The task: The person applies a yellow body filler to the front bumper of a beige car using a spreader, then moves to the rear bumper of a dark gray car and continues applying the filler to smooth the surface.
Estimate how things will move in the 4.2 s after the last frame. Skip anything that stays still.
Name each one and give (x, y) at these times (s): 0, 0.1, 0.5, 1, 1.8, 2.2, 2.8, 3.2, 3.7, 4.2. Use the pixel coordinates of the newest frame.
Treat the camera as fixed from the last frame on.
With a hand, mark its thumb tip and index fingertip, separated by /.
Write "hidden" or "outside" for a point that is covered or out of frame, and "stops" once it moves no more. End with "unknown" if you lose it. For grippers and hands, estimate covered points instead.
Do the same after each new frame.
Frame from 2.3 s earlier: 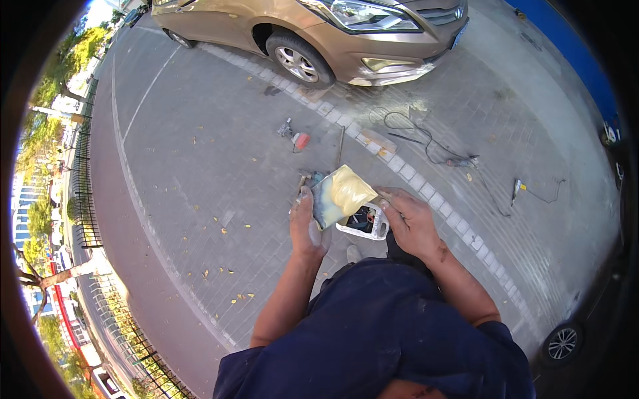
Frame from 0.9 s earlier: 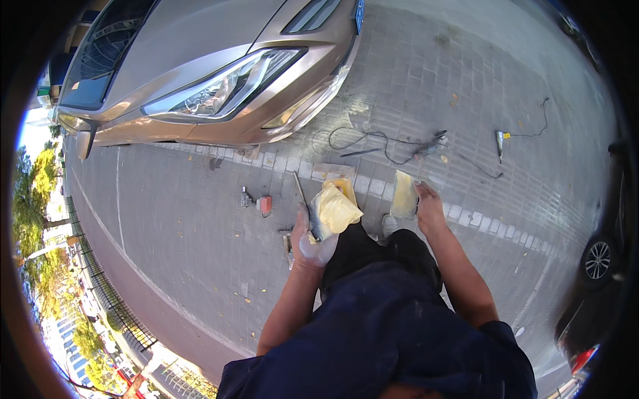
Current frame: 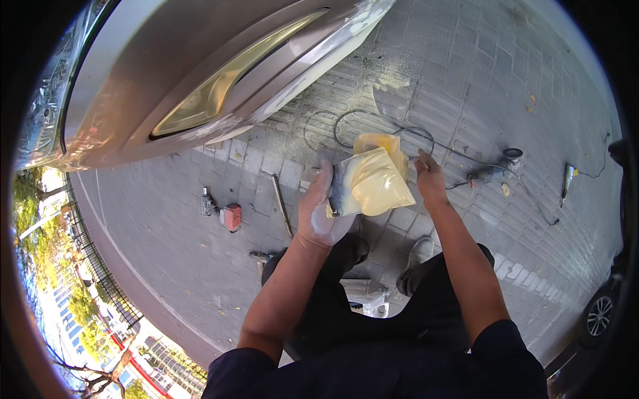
metal putty blade loaded with yellow filler: (367, 184) (364, 177) (375, 175) (396, 184) (319, 141) (319, 136) (324, 134) (320, 135) (314, 134) (320, 130)
yellow plastic spreader: (380, 148) (373, 138) (370, 138) (395, 128) (424, 137) (415, 125) (411, 121) (427, 110) (405, 105) (369, 136)
left hand: (319, 168)/(354, 160) (316, 158)/(351, 150) (332, 158)/(354, 150) (360, 162)/(383, 155) (275, 152)/(295, 134) (275, 143)/(291, 127) (282, 143)/(295, 127) (276, 145)/(293, 124) (271, 144)/(288, 123) (277, 143)/(294, 124)
right hand: (417, 160)/(414, 157) (407, 144)/(400, 141) (399, 144)/(376, 136) (414, 138)/(387, 134) (425, 129)/(406, 110) (419, 118)/(408, 102) (417, 122)/(407, 105) (442, 120)/(412, 97) (418, 120)/(401, 123) (390, 147)/(368, 129)

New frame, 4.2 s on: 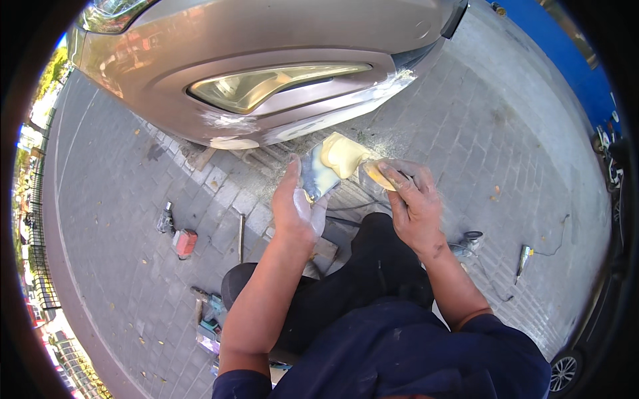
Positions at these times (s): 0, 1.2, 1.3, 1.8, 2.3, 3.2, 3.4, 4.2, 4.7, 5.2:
metal putty blade loaded with yellow filler: (332, 164) (313, 161) (316, 161) (315, 158) (313, 158) (311, 158) (313, 158) (313, 159) (302, 157) (301, 156)
yellow plastic spreader: (378, 176) (400, 90) (394, 94) (409, 85) (387, 94) (394, 97) (413, 91) (377, 96) (396, 102) (386, 91)
left hand: (291, 160)/(308, 152) (275, 160)/(289, 152) stops
right hand: (390, 191)/(382, 166) (400, 98)/(403, 94) (395, 105)/(397, 99) (413, 91)/(412, 84) (391, 107)/(388, 94) (399, 107)/(397, 96) (417, 100)/(416, 89) (382, 109)/(380, 97) (404, 96)/(399, 97) (397, 82)/(392, 85)

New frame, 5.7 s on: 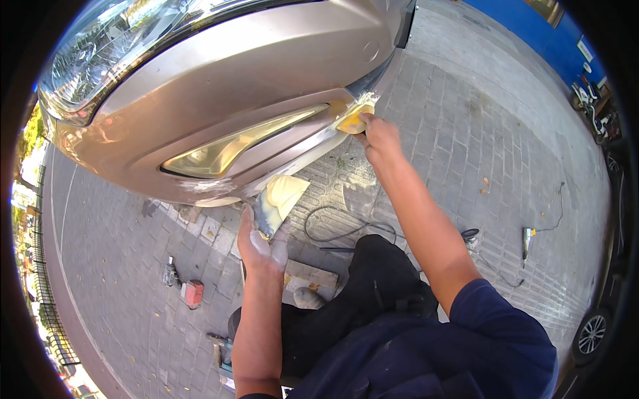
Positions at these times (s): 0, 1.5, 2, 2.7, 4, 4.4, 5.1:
yellow plastic spreader: (354, 120) (371, 117) (376, 117) (351, 119) (335, 133) (382, 119) (339, 148)
right hand: (363, 112)/(360, 113) (372, 113)/(371, 113) (379, 118)/(378, 115) (359, 132)/(353, 120) (344, 148)/(336, 131) (384, 123)/(382, 117) (338, 158)/(342, 144)

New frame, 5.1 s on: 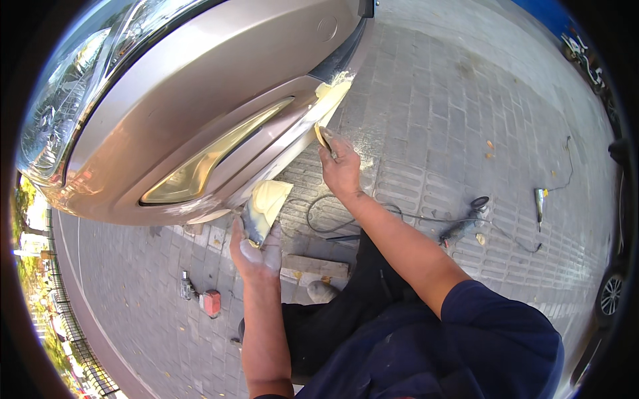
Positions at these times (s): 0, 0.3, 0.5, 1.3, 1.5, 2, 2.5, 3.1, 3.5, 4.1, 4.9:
yellow plastic spreader: (323, 138) (348, 115) (343, 109) (339, 118) (327, 134) (310, 179) (335, 172) (352, 98) (341, 110) (329, 140) (329, 126)
right hand: (323, 148)/(325, 132) (347, 121)/(345, 118) (341, 112)/(341, 108) (339, 123)/(339, 114) (325, 146)/(328, 134) (324, 189)/(312, 174) (341, 179)/(336, 171) (352, 100)/(350, 94) (337, 120)/(336, 114) (329, 147)/(329, 139) (323, 137)/(329, 130)

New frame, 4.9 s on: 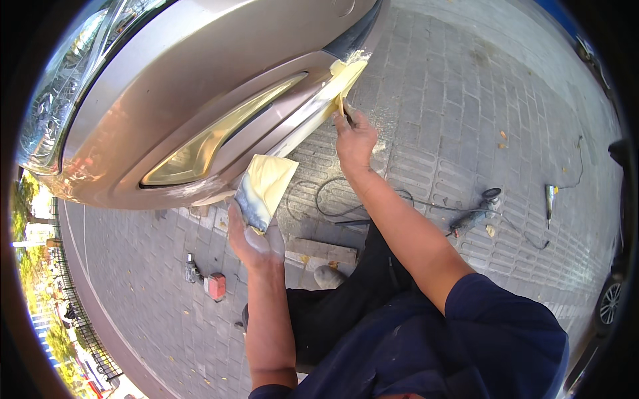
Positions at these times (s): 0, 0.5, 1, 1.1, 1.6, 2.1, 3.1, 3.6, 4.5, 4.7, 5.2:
metal putty blade loaded with yellow filler: (265, 190) (264, 188) (262, 188) (262, 188) (258, 191) (258, 191) (256, 191) (257, 190) (232, 203) (226, 210) (215, 258)
yellow plastic spreader: (341, 106) (308, 143) (369, 67) (360, 77) (347, 96) (364, 82) (367, 102) (342, 117) (306, 141) (271, 170) (348, 110)
left hand: (228, 203)/(241, 182) (229, 200)/(239, 180) (226, 201)/(238, 179) (225, 202)/(238, 180) (222, 205)/(235, 183) (223, 204)/(235, 183) (220, 204)/(233, 182) (221, 203)/(234, 181) (198, 224)/(206, 196) (191, 233)/(198, 204) (181, 284)/(187, 254)
right hand: (334, 117)/(340, 110) (311, 154)/(311, 143) (375, 74)/(372, 66) (367, 85)/(364, 77) (349, 108)/(347, 93) (362, 87)/(365, 77) (374, 100)/(373, 94) (346, 119)/(346, 110) (299, 152)/(304, 141) (271, 180)/(272, 164) (348, 112)/(348, 108)

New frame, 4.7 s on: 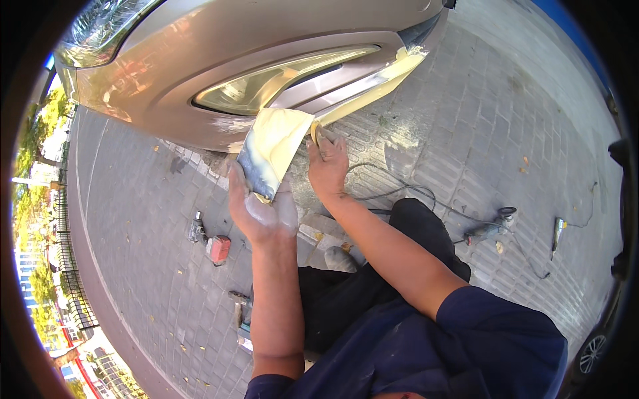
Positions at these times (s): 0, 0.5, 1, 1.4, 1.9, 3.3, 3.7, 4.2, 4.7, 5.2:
metal putty blade loaded with yellow filler: (274, 151) (252, 194) (239, 216) (244, 208) (291, 200) (220, 240) (213, 245) (209, 233) (204, 237) (203, 234)
yellow plastic spreader: (316, 134) (398, 98) (307, 138) (341, 190) (321, 217) (314, 129) (297, 150) (393, 87) (308, 129) (368, 117)
left hand: (230, 166)/(244, 140) (205, 214)/(222, 183) (199, 248)/(210, 218) (202, 235)/(213, 207) (247, 219)/(269, 222) (185, 271)/(192, 244) (178, 279)/(186, 251) (174, 264)/(185, 246) (175, 266)/(184, 244) (172, 263)/(180, 247)
right hand: (313, 144)/(318, 128) (398, 98)/(399, 95) (304, 147)/(307, 137) (350, 178)/(347, 173) (337, 230)/(311, 220) (306, 141)/(313, 125) (300, 159)/(302, 152) (388, 96)/(389, 93) (302, 143)/(308, 127) (369, 123)/(368, 116)

